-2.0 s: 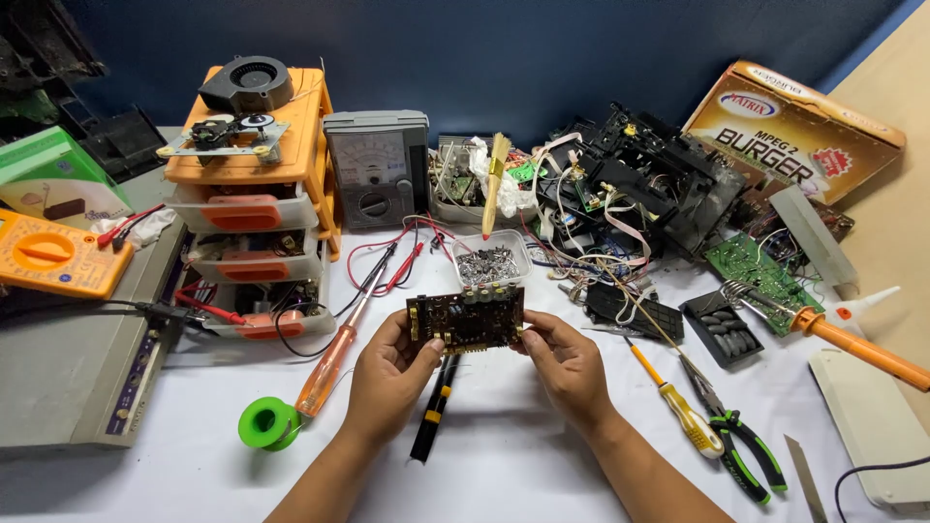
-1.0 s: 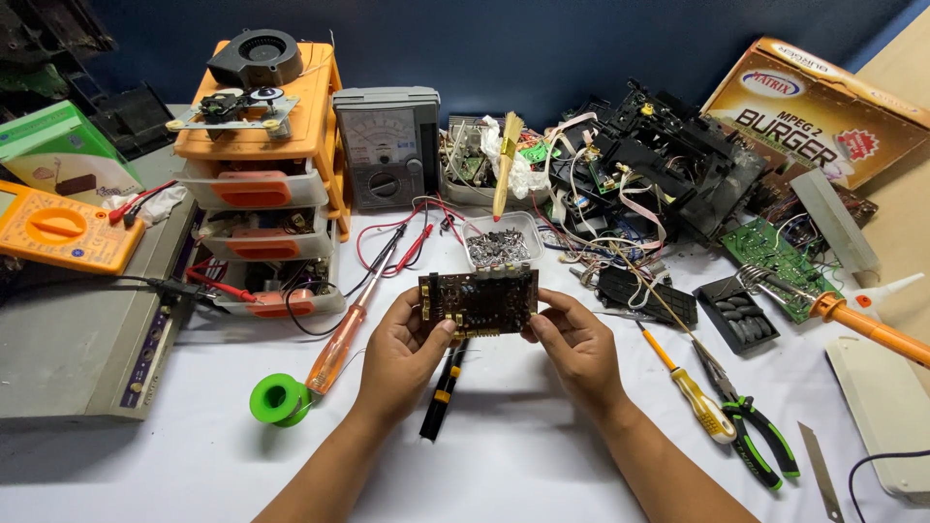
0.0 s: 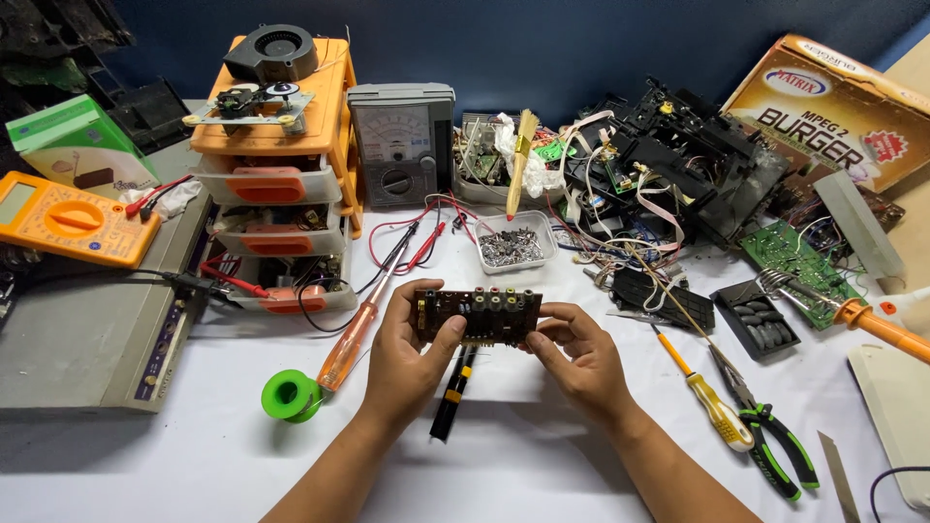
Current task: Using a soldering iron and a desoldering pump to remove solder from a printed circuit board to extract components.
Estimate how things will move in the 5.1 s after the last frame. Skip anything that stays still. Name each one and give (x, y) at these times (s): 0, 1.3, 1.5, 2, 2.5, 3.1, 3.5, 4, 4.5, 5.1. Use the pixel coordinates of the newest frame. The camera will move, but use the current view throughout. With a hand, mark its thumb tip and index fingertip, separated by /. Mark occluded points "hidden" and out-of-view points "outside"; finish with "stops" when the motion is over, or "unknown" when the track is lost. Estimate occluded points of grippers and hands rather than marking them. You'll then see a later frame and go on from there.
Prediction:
green and brown circuit board with jacks: (478, 317) (477, 319) (476, 318) (504, 317) (500, 312) (512, 321) (538, 309) (533, 320) (530, 322) (514, 333)
black and yellow desoldering pump: (458, 382) (458, 382) (458, 382) (458, 382) (458, 382) (458, 382) (458, 382) (458, 382) (474, 366) (421, 291)
left hand: (457, 322)/(439, 288) (442, 313)/(446, 296) (452, 323)/(441, 301) (478, 342)/(472, 305) (466, 338)/(442, 281) (477, 351)/(461, 282) (458, 363)/(467, 323) (409, 324)/(424, 318) (474, 380)/(456, 348) (403, 312)/(389, 281)
right hand: (531, 337)/(531, 306) (533, 339)/(529, 308) (533, 337)/(532, 306) (559, 330)/(559, 319) (560, 332)/(563, 325) (565, 310)/(570, 280) (581, 294)/(583, 276) (567, 305)/(565, 284) (565, 310)/(566, 284) (552, 318)/(552, 298)

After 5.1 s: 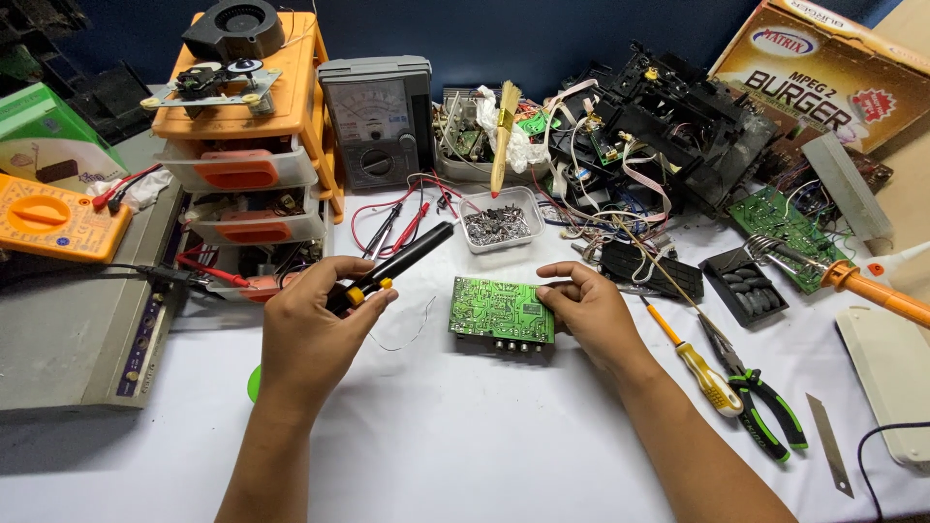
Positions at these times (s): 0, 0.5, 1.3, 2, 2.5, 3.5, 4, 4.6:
black and yellow desoldering pump: (389, 269) (399, 263) (268, 285) (411, 334) (427, 338) (428, 343) (425, 341) (434, 337)
left hand: (385, 294)/(369, 264) (388, 286)/(362, 257) (248, 254)/(248, 218) (444, 304)/(435, 279) (448, 311)/(439, 301) (455, 314)/(449, 305) stops
right hand: (540, 294)/(540, 275) (534, 298)/(532, 275) (535, 290)/(532, 269) (529, 294)/(526, 275) (530, 298)/(524, 280) (535, 286)/(524, 284) (539, 279)/(520, 287) (550, 272)/(527, 281)

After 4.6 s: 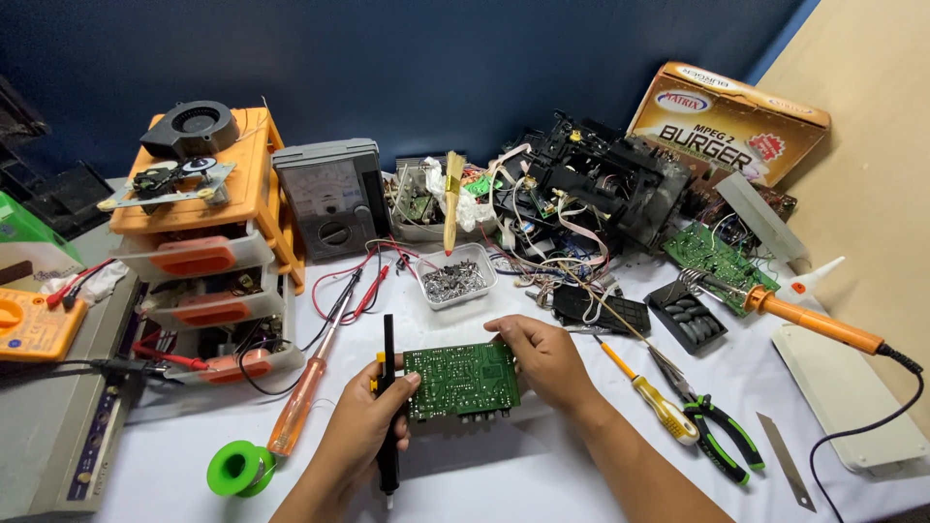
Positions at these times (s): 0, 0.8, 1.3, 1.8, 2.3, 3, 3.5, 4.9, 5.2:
green and brown circuit board with jacks: (461, 381) (468, 382) (467, 381) (471, 385) (478, 394) (444, 362) (450, 357) (452, 366) (454, 364)
black and yellow desoldering pump: (388, 405) (394, 406) (393, 403) (396, 405) (402, 408) (377, 390) (384, 378) stops
wooden-handled paintbrush: (452, 202) (452, 202) (448, 203) (453, 198) (407, 204) (492, 326) (492, 322) (450, 179) (446, 191)
left hand: (417, 376)/(410, 365) (423, 375)/(415, 365) (420, 374)/(417, 364) (423, 376)/(421, 371) (431, 386)/(428, 375) (404, 363)/(398, 350) (411, 359)/(393, 338) stops
right hand: (505, 324)/(486, 334) (526, 258)/(509, 206) (468, 200)/(445, 204) (463, 181)/(450, 186) (439, 219)/(423, 219) (481, 340)/(461, 315) (493, 343)/(469, 308) (461, 195)/(454, 173) (475, 242)/(476, 225)

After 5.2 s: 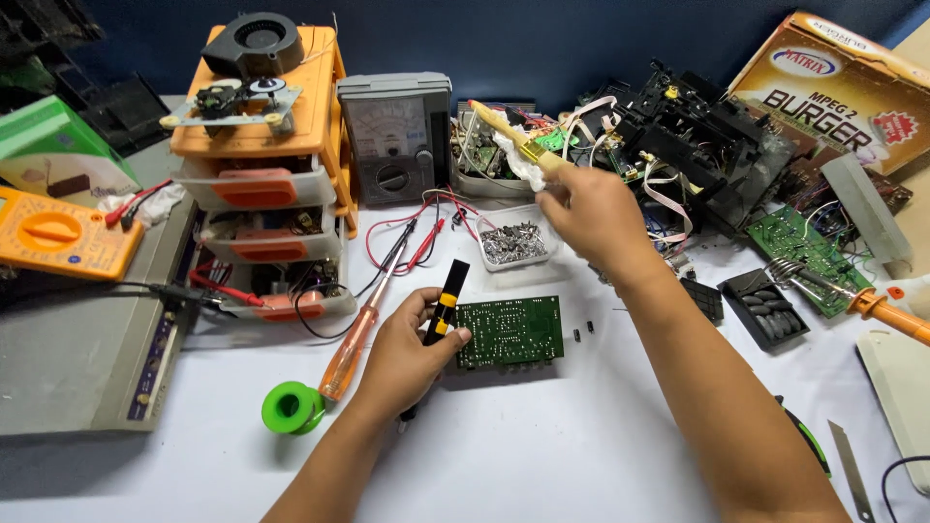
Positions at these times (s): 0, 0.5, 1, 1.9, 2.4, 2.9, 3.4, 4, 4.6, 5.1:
black and yellow desoldering pump: (436, 334) (433, 331) (440, 324) (417, 330) (385, 301) (361, 276) (482, 198) (498, 208) stops
small clear plastic tub of solder scraps: (516, 240) (515, 258) (511, 276) stops
left hand: (461, 331)/(449, 299) (461, 329)/(448, 292) (468, 323)/(453, 289) (436, 297)/(435, 284) (362, 289)/(370, 250) (351, 285)/(358, 244) (499, 202)/(501, 187) (442, 169)/(510, 211) (496, 193)/(515, 215) (488, 188)/(514, 204)
right hand: (544, 203)/(547, 184) (549, 276)/(549, 236) (557, 283)/(548, 248) (569, 316)/(570, 276) (574, 304)/(573, 276) (568, 311)/(565, 280) (580, 312)/(578, 276) (589, 306)/(587, 270) stops

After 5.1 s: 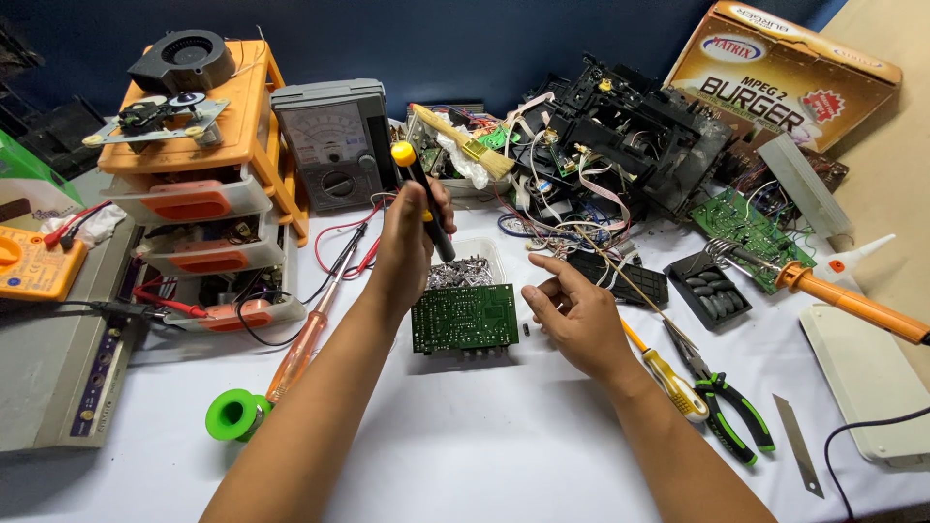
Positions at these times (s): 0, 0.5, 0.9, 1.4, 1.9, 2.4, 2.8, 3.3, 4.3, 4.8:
green and brown circuit board with jacks: (465, 318) (465, 318) (465, 318) (465, 318) (465, 318) (465, 318) (465, 318) (465, 318) (468, 320) (496, 327)
black and yellow desoldering pump: (427, 206) (425, 212) (421, 203) (319, 192) (344, 299) (325, 304) (297, 305) (343, 316) (377, 331) (388, 402)
orange-handled soldering iron: (811, 285) (811, 285) (811, 285) (811, 285) (815, 288) (860, 304) (877, 294) (858, 237) (552, 291) (630, 300)
left hand: (410, 187)/(443, 201) (384, 166)/(429, 217) (410, 186)/(436, 201) (320, 209)/(332, 165) (364, 305)/(358, 273) (333, 309)/(341, 291) (297, 304)/(309, 280) (372, 300)/(350, 295) (416, 338)/(395, 319) (417, 367)/(389, 384)
right hand: (529, 292)/(530, 259) (530, 292)/(529, 259) (539, 285)/(536, 256) (798, 324)/(782, 349) (824, 286)/(819, 270) (883, 302)/(862, 297) (896, 297)/(880, 313) (895, 287)/(889, 269) (527, 309)/(532, 290) (636, 339)/(637, 311)

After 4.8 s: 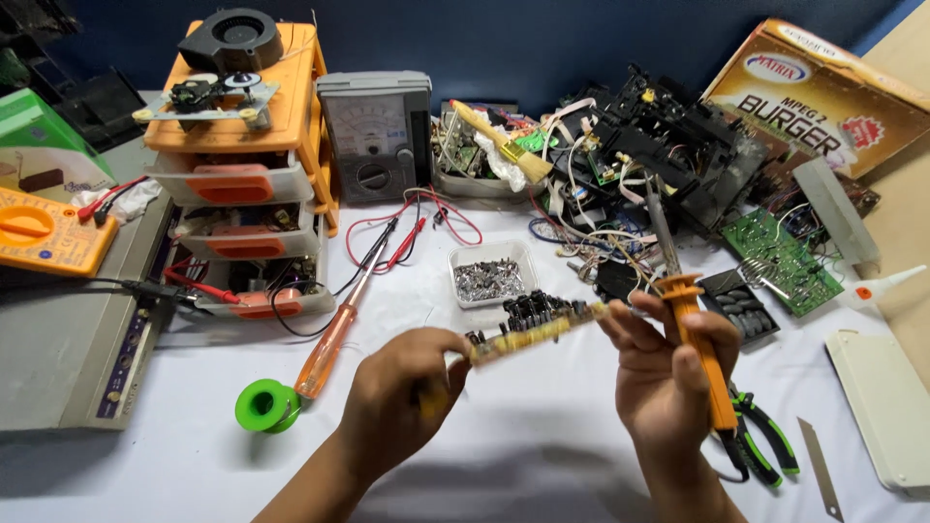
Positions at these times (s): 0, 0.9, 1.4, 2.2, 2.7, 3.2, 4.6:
green and brown circuit board with jacks: (538, 330) (530, 347) (507, 321) (505, 313) (503, 315) stops
black and yellow desoldering pump: (433, 400) (437, 453) (402, 321) (400, 328) (403, 339) (399, 326) (408, 322)
orange-handled soldering iron: (686, 312) (683, 326) (619, 300) (589, 300) (586, 299) (576, 298) (573, 300)
left hand: (462, 365)/(436, 381) (449, 385)/(427, 412) (451, 329)/(427, 320) (443, 321)/(415, 308) (442, 314)/(419, 309) (441, 318)/(416, 309) (448, 325)/(429, 312)
right hand: (685, 352)/(687, 324) (669, 376)/(684, 344) (591, 335)/(608, 310) (549, 343)/(575, 308) (561, 337)/(575, 307) (547, 330)/(563, 305) (546, 326)/(553, 303)

